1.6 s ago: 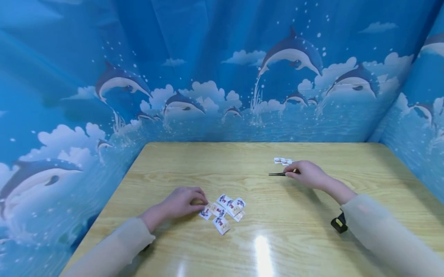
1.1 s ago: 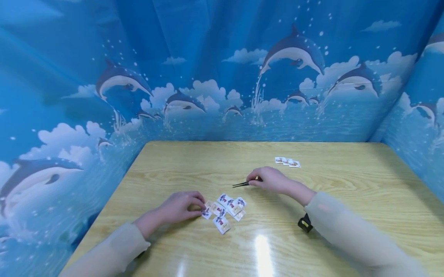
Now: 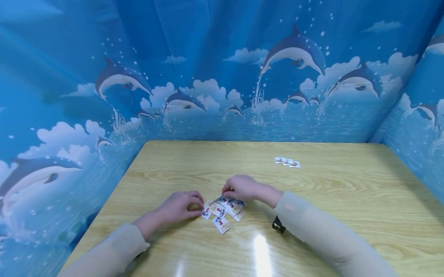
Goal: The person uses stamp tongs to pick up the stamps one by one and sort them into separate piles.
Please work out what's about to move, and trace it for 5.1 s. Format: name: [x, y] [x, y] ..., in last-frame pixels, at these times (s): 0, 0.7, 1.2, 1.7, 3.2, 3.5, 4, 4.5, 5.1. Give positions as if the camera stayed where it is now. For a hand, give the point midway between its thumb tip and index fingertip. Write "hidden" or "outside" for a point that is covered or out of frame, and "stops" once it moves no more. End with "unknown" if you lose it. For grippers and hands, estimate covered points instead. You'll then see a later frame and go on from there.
black stamp tongs: [220, 198] [218, 197] [213, 195] [219, 197] [225, 176] [225, 172] [244, 167] [281, 163] [310, 165]
white illustrated stamp: [207, 212] [207, 211] [206, 209] [206, 208] [210, 185] [211, 178] [229, 173] [264, 168] [294, 171]
left hand: [202, 213] [202, 213] [202, 213] [202, 213] [206, 205] [207, 207] [211, 208] stops
right hand: [223, 196] [220, 194] [216, 193] [221, 195] [228, 175] [230, 170] [249, 167] [287, 162] [315, 163]

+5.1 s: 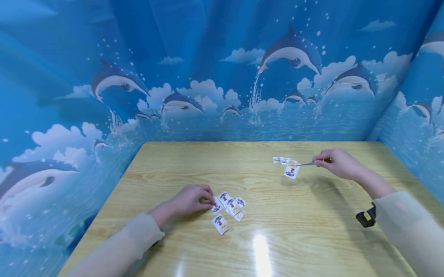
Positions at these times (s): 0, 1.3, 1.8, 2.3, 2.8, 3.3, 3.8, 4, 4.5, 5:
black stamp tongs: [308, 164] [301, 173] [300, 169] [261, 177] [231, 189] [224, 188] stops
white illustrated stamp: [292, 170] [287, 181] stops
right hand: [313, 162] [305, 170] [303, 169] [265, 177] [235, 188] [226, 187] [226, 189] [225, 190] [226, 190] [226, 187]

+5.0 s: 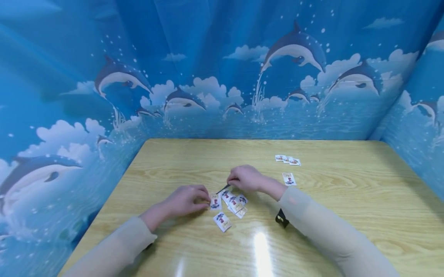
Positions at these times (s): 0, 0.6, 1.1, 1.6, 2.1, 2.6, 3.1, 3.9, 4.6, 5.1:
black stamp tongs: [225, 188] [249, 175] [283, 175] [308, 169] [317, 173] [312, 172] [307, 173] [309, 169] [298, 186] [300, 188]
white illustrated stamp: [216, 202] [237, 186] [270, 184] [293, 180] [304, 183] [300, 183] [297, 182] stops
left hand: [209, 206] [219, 218] [220, 221] stops
right hand: [228, 184] [253, 172] [287, 173] [313, 168] [321, 171] [316, 171] [311, 171] [314, 168] [303, 186] [304, 188]

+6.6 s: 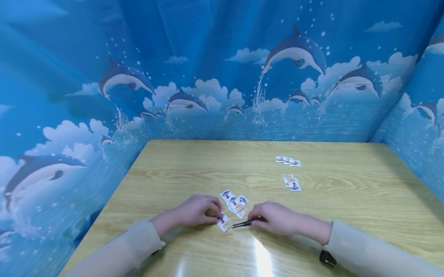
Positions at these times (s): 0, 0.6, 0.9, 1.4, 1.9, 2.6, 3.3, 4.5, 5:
black stamp tongs: [244, 224] [243, 224] [241, 222] [240, 218] [237, 208] [240, 211] [234, 207] [269, 183] [297, 180]
white illustrated stamp: [225, 223] [224, 223] [224, 223] [225, 222] [226, 218] [225, 218] [223, 216] [255, 187] [283, 186]
left hand: [219, 221] [220, 221] [220, 221] [220, 222] [219, 222] [219, 222] [219, 222] [221, 201] [221, 204]
right hand: [250, 225] [248, 225] [245, 223] [245, 218] [242, 208] [245, 211] [238, 206] [275, 183] [301, 179]

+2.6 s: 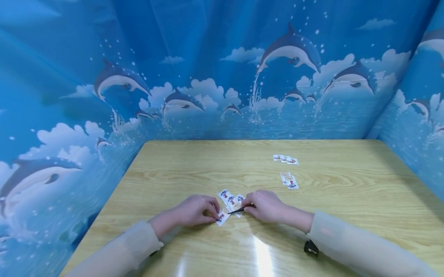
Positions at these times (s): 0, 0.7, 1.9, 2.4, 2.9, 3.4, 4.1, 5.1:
black stamp tongs: [238, 210] [232, 206] [267, 182] [294, 178] [295, 179] [295, 178] [286, 177] [251, 194]
white illustrated stamp: [223, 218] [221, 215] [253, 186] [281, 184] stops
left hand: [217, 222] [217, 222] [219, 201] stops
right hand: [243, 210] [236, 206] [272, 181] [298, 177] [299, 178] [300, 177] [291, 176] [254, 194]

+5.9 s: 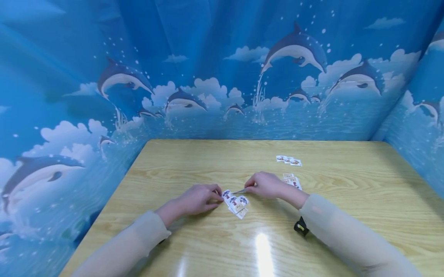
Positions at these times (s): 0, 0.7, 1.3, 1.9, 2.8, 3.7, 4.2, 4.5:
black stamp tongs: [241, 192] [238, 191] [238, 182] [241, 179] [241, 185] [243, 178] [262, 176] [275, 186]
white illustrated stamp: [228, 197] [228, 196] [227, 185] [229, 182] [231, 186] [233, 182] [250, 179] [264, 190]
overlapping pair of white stamps: [239, 203] [239, 203] [236, 193] [238, 192] [237, 196] [238, 200] stops
left hand: [220, 205] [220, 204] [219, 204] [219, 204] [227, 198] [228, 202] [229, 197] [241, 199]
right hand: [244, 192] [242, 191] [242, 181] [245, 179] [245, 184] [247, 177] [267, 175] [279, 185]

